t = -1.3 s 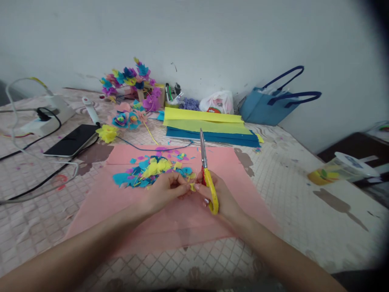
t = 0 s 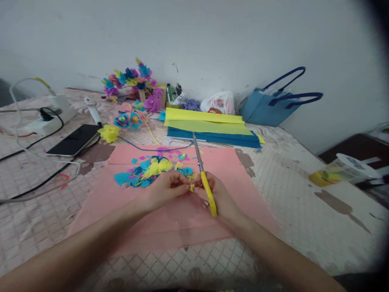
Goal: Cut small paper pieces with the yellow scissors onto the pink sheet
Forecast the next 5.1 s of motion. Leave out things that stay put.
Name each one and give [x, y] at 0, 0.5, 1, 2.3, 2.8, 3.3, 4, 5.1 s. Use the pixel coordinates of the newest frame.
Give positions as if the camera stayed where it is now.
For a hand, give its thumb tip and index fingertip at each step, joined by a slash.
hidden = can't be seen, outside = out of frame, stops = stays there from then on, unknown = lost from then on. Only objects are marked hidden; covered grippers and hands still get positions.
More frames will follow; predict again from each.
yellow-handled scissors: [202, 172] [202, 172] [200, 172] [206, 170] [196, 182] [194, 186] [195, 186] [206, 170]
small yellow paper piece: [192, 188] [192, 189] [192, 187] [186, 172] [170, 152] [172, 155] [172, 155] [187, 194]
left hand: [192, 188]/[188, 189] [193, 187]/[187, 192] [193, 187]/[188, 193] [187, 173]/[181, 176] [170, 153]/[166, 158] [172, 155]/[168, 159] [172, 156]/[168, 159] [189, 194]/[187, 198]
right hand: [192, 190]/[198, 184] [192, 190]/[198, 185] [189, 192]/[197, 184] [194, 183]/[200, 182] [189, 195]/[197, 197] [192, 200]/[197, 199] [193, 202]/[198, 199] [192, 192]/[197, 188]

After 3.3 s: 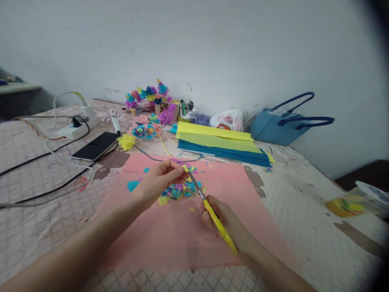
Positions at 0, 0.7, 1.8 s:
yellow-handled scissors: [205, 201] [205, 202] [218, 186]
small yellow paper piece: [185, 168] [186, 169] [198, 209]
left hand: [186, 168]/[181, 172] [186, 169]/[182, 172] [201, 210]/[198, 213]
right hand: [202, 216]/[207, 216] [202, 219]/[208, 216] [203, 208]/[208, 204]

